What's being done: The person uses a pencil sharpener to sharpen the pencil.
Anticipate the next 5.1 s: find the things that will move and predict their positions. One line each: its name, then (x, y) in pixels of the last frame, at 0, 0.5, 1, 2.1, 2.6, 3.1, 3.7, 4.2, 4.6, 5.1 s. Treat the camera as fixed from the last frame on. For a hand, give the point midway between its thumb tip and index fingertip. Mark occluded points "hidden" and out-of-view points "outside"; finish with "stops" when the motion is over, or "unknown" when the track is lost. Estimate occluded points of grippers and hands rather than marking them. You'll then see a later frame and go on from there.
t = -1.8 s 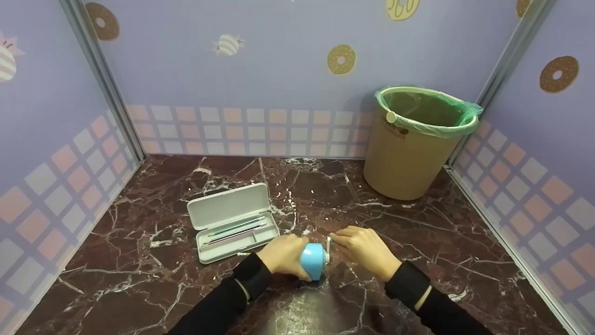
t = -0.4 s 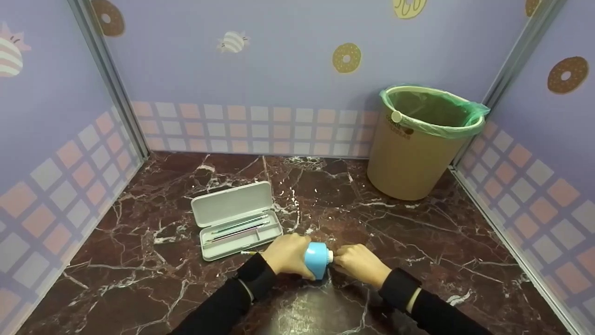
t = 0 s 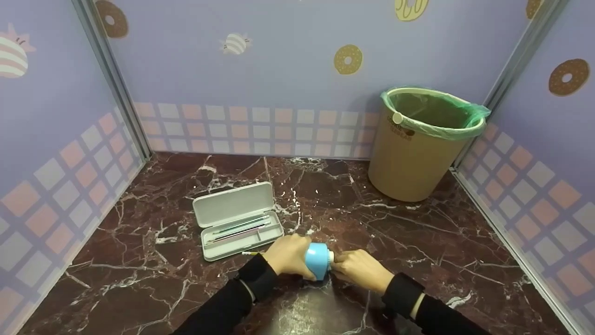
right hand: (331, 268) (334, 279) (334, 280) (335, 263) (336, 254) (336, 250) (335, 242) (336, 237) (332, 236) (331, 250)

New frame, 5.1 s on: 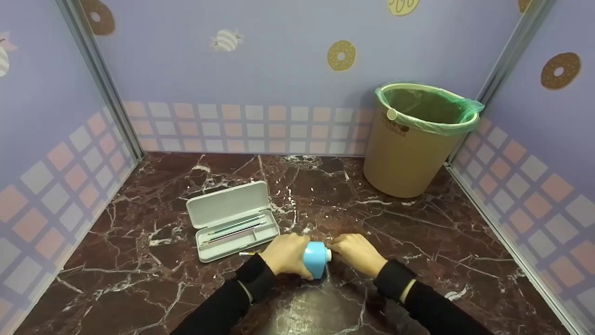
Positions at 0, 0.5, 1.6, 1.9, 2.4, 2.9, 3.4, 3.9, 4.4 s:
right hand: (327, 248) (331, 261) (332, 278) (334, 277) (334, 271) (333, 264) (333, 252) (330, 236) (330, 235)

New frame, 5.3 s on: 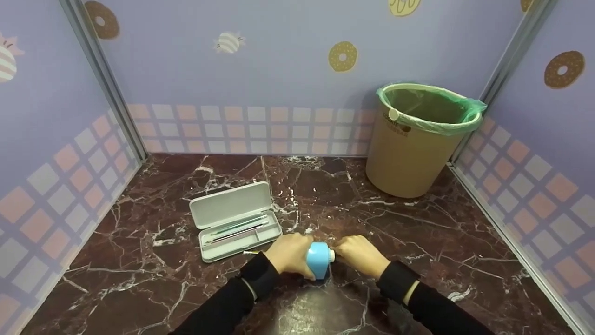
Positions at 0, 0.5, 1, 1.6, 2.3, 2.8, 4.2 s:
right hand: (333, 252) (335, 259) (333, 269) (335, 278) (337, 279) (339, 272) (335, 236)

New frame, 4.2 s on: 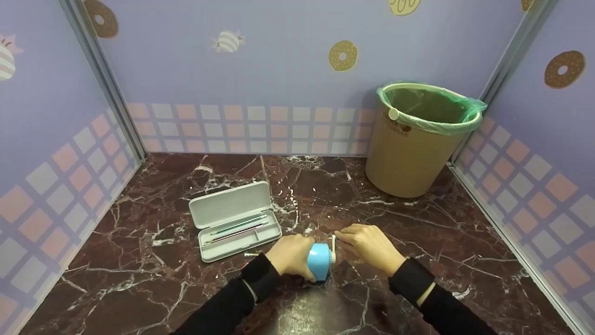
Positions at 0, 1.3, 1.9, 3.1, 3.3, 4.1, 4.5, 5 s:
right hand: (334, 236) (332, 236) (336, 262) (336, 279) (335, 280) (337, 257) (336, 245) (334, 238)

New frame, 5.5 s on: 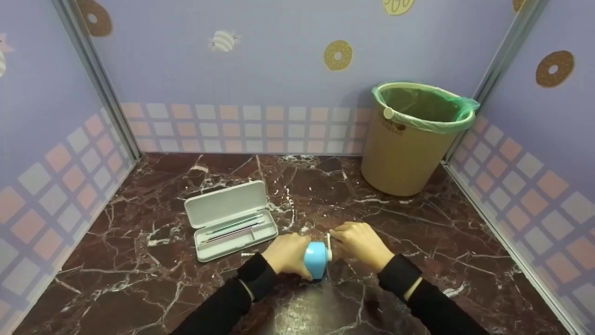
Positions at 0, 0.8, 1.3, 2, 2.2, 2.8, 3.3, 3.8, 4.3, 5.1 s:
right hand: (328, 233) (333, 261) (331, 266) (334, 278) (334, 272) (334, 252) (332, 243) (331, 233) (331, 242) (334, 259)

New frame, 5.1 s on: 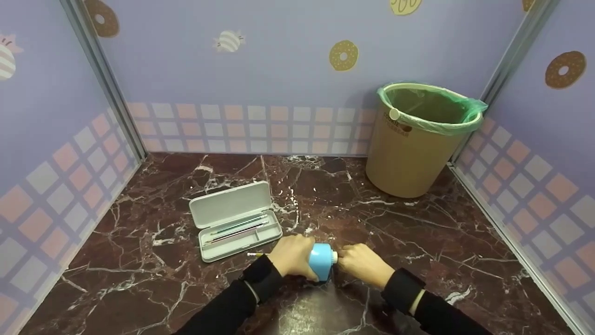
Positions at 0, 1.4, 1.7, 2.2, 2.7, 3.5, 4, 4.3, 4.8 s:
right hand: (338, 260) (340, 269) (340, 266) (339, 254) (338, 249) (337, 234) (332, 241) (331, 248) (340, 256)

